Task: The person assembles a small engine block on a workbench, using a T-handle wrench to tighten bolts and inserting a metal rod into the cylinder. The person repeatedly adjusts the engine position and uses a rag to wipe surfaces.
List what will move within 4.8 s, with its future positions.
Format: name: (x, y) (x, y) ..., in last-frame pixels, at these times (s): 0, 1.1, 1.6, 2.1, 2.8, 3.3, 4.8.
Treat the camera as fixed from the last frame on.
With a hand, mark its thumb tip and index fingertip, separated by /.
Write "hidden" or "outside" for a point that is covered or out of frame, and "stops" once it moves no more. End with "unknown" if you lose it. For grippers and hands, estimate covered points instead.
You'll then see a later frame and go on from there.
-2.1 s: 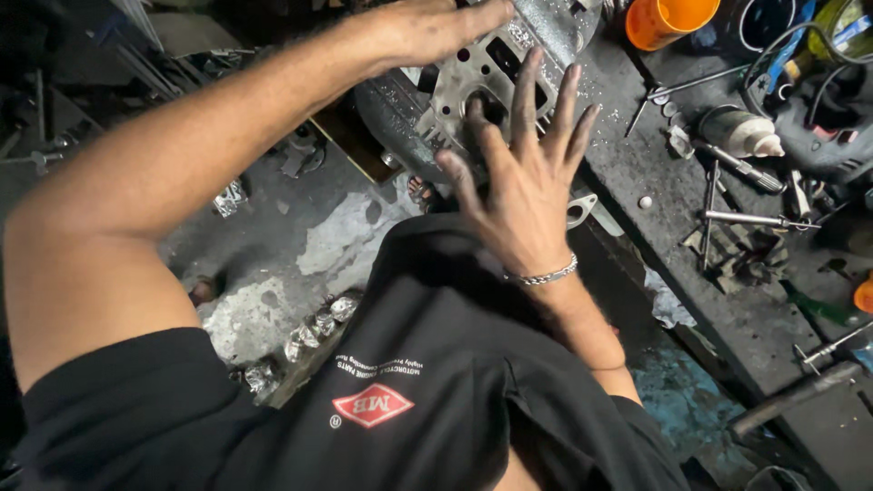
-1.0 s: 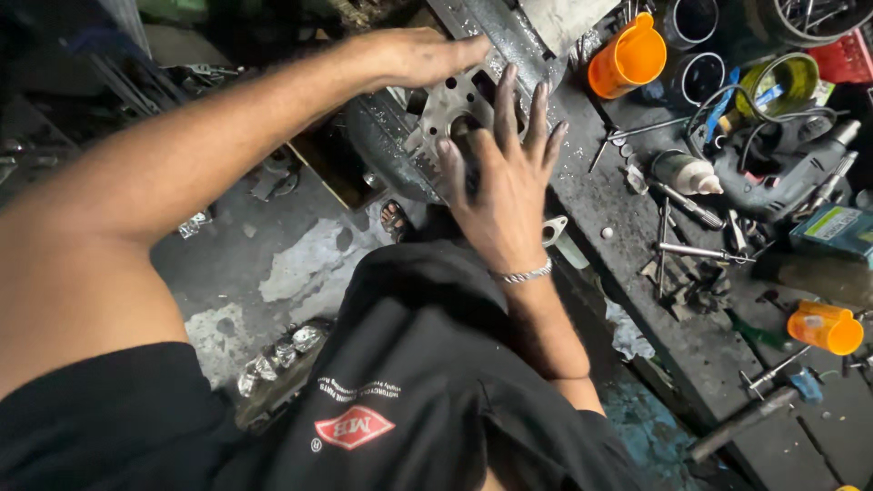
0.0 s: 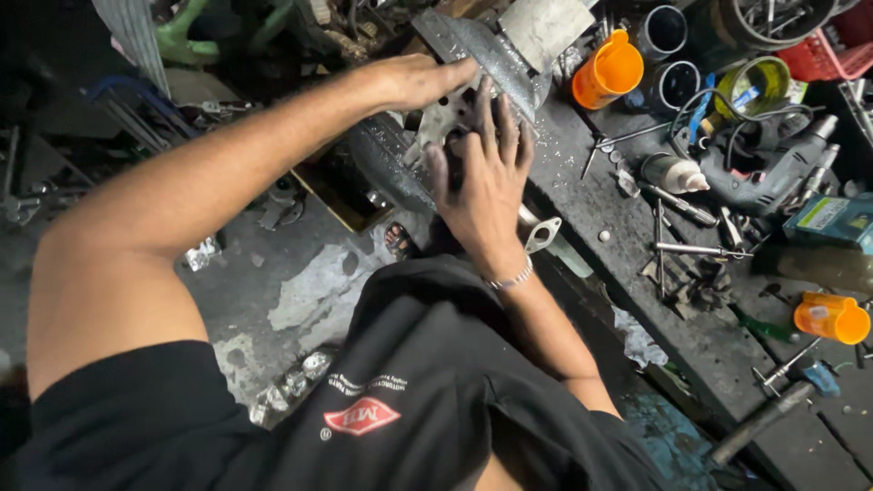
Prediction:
finned aluminium cylinder head with intake pipe: (450, 125) (450, 125) (450, 125) (450, 125) (450, 125) (450, 125) (493, 119)
grey sliding vise jaw: (389, 164) (389, 164) (389, 164) (389, 164) (389, 164) (389, 164) (425, 151)
left hand: (473, 66)/(455, 86) (458, 56)/(429, 61) (358, 194)/(350, 183) (379, 214)/(377, 208) (380, 194)/(369, 170) (391, 266)/(371, 278) (445, 210)/(433, 212)
right hand: (439, 149)/(467, 140) (627, 161)/(647, 144) (567, 27)/(577, 14) (562, 123)/(561, 110) (478, 189)/(468, 153) (452, 204)/(455, 167) (520, 188)/(508, 169)

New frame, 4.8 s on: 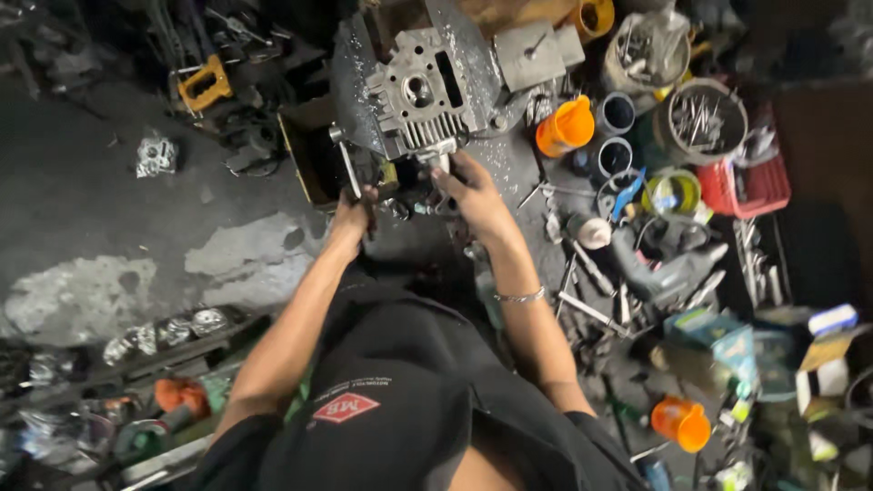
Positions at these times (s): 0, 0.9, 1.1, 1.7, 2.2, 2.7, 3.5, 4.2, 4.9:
finned aluminium cylinder head with intake pipe: (420, 93) (419, 181) (437, 177) (379, 117) (399, 99) (396, 103) (402, 80) (400, 113) (373, 135)
steel vise handle bar: (349, 166) hidden hidden hidden hidden hidden (329, 165) (334, 181) (296, 189)
grey sliding vise jaw: (357, 95) (340, 88) (338, 110) (338, 110) (338, 110) (338, 110) (343, 109) (351, 133) (315, 135)
left hand: (372, 195)/(362, 194) (335, 144)/(345, 145) (309, 152)/(311, 148) (224, 227)/(223, 223) (265, 237)/(269, 231) (248, 194)/(256, 190) (323, 137)/(342, 145) (332, 128)/(354, 134) (341, 257)/(356, 262)
right hand: (431, 178)/(429, 163) (447, 246)/(467, 212) (518, 266)/(494, 226) (352, 35)/(357, 40) (255, 29)/(258, 25) (458, 149)/(447, 152) (399, 129)/(396, 113) (398, 175)/(385, 193) (365, 192)/(382, 189)

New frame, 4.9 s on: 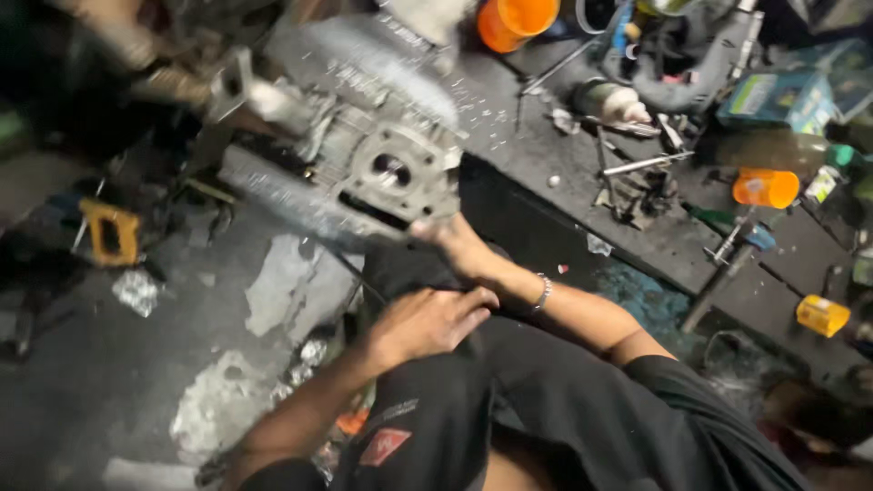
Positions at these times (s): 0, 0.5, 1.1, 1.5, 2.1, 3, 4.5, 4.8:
finned aluminium cylinder head with intake pipe: (386, 170) outside stops
steel T-handle wrench with pilot rod: (638, 165) (638, 165) (638, 165) (638, 165) (638, 165) (727, 111) (529, 256) (559, 268)
dirty grey rag: (644, 195) (644, 195) (644, 195) (644, 195) (644, 195) (644, 195) (511, 252) (527, 285)
steel vise handle bar: (357, 276) (357, 254) (357, 234) hidden hidden (311, 135) stops
grey sliding vise jaw: (293, 198) (293, 198) (364, 210) (517, 68) stops
left hand: (472, 308)/(482, 294) (472, 254)/(468, 227) (381, 330)/(380, 342) (369, 292)/(368, 299) (556, 187)/(542, 184) (678, 135)/(676, 140) (507, 237)/(500, 222) (527, 282)/(523, 259)
right hand: (420, 223)/(417, 193) (496, 246)/(485, 195) (403, 254)/(395, 231) (415, 222)/(408, 211) (687, 184)/(690, 156) (728, 133)/(769, 106) (513, 258)/(518, 237) (516, 283)/(499, 272)

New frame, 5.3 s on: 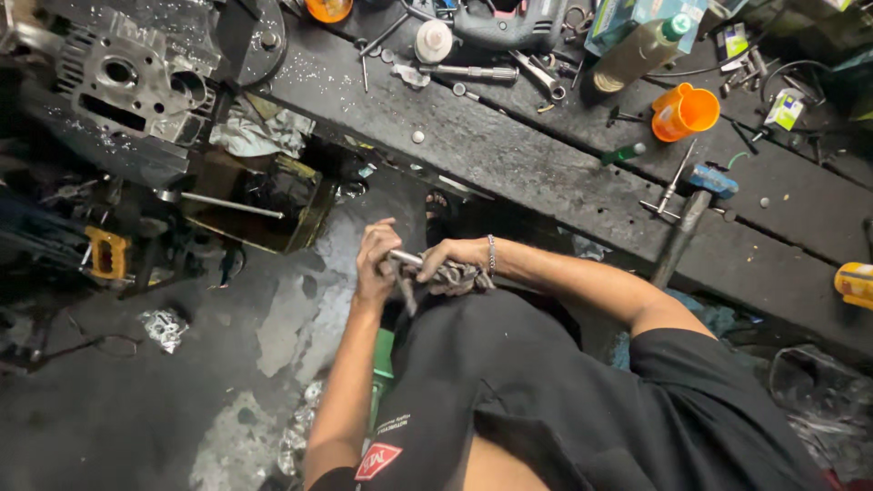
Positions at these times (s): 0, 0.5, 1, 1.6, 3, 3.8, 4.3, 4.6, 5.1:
steel T-handle wrench with pilot rod: (406, 259) (418, 259) (416, 230) (410, 256) (458, 148) (478, 120) (358, 70) (366, 118) (359, 165)
dirty grey rag: (454, 277) (473, 274) (442, 242) (574, 84) stops
small steel cutter head: hidden hidden hidden (435, 260) (488, 163) (506, 141) (652, 106) hidden hidden
left hand: (407, 255)/(401, 244) (407, 259)/(407, 235) (405, 223)/(413, 230) (374, 211)/(384, 240) (442, 65)/(445, 106) (478, 24)/(474, 69) (328, 83)/(372, 84) (404, 110)/(390, 118) (386, 168)/(380, 174)
right hand: (426, 278)/(417, 291) (444, 283)/(431, 287) (437, 231)/(428, 211) (499, 161)/(493, 148) (485, 173)/(483, 161) (505, 160)/(497, 133) (648, 119)/(629, 118) outside outside

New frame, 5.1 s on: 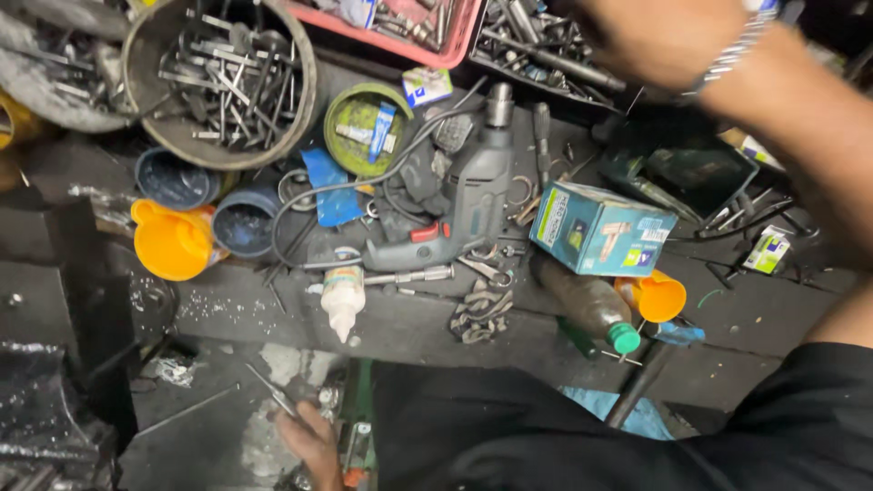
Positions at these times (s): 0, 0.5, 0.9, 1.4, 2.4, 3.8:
steel T-handle wrench with pilot rod: (280, 396) (300, 398) outside outside outside outside
small blue valve seat cutter: hidden hidden (450, 416) outside outside outside
left hand: (305, 403)/(302, 405) (315, 403)/(309, 404) outside outside outside outside
right hand: (590, 44)/(580, 16) (537, 56)/(545, 43) (443, 419)/(444, 389) outside outside outside

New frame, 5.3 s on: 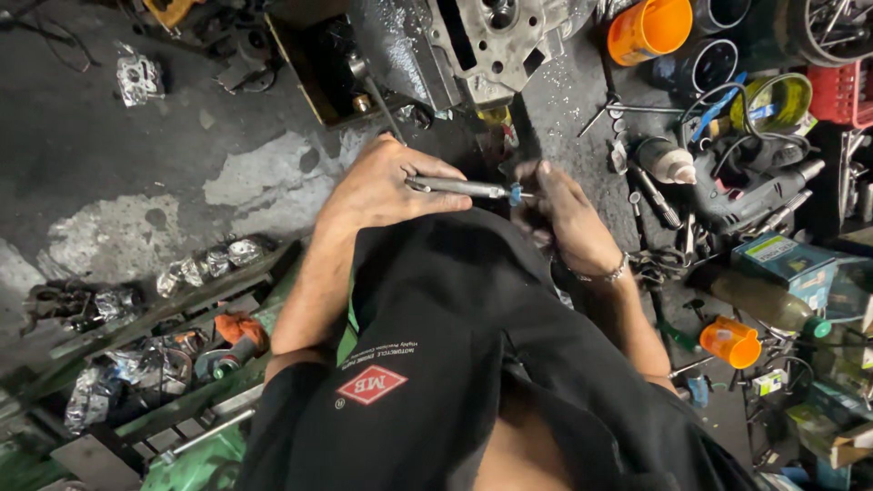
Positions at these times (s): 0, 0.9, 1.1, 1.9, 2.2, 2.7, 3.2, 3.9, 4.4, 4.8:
steel T-handle wrench with pilot rod: (457, 187) (471, 194) (473, 197) (489, 200) (599, 159) (472, 29) outside outside (453, 24) (451, 24)
small blue valve seat cutter: (516, 194) (522, 199) (521, 202) (538, 202) (635, 119) outside outside outside (445, 10) hidden
left hand: (463, 208)/(462, 184) (477, 214)/(475, 189) (477, 217)/(475, 192) (497, 213)/(497, 186) (539, 235)/(582, 165) outside outside outside outside outside
right hand: (549, 166)/(532, 209) (540, 174)/(530, 230) (541, 174)/(521, 222) (576, 186)/(526, 205) (574, 210)/(571, 137) (476, 50)/(475, 8) outside outside (450, 60)/(479, 31) (450, 22)/(456, 33)

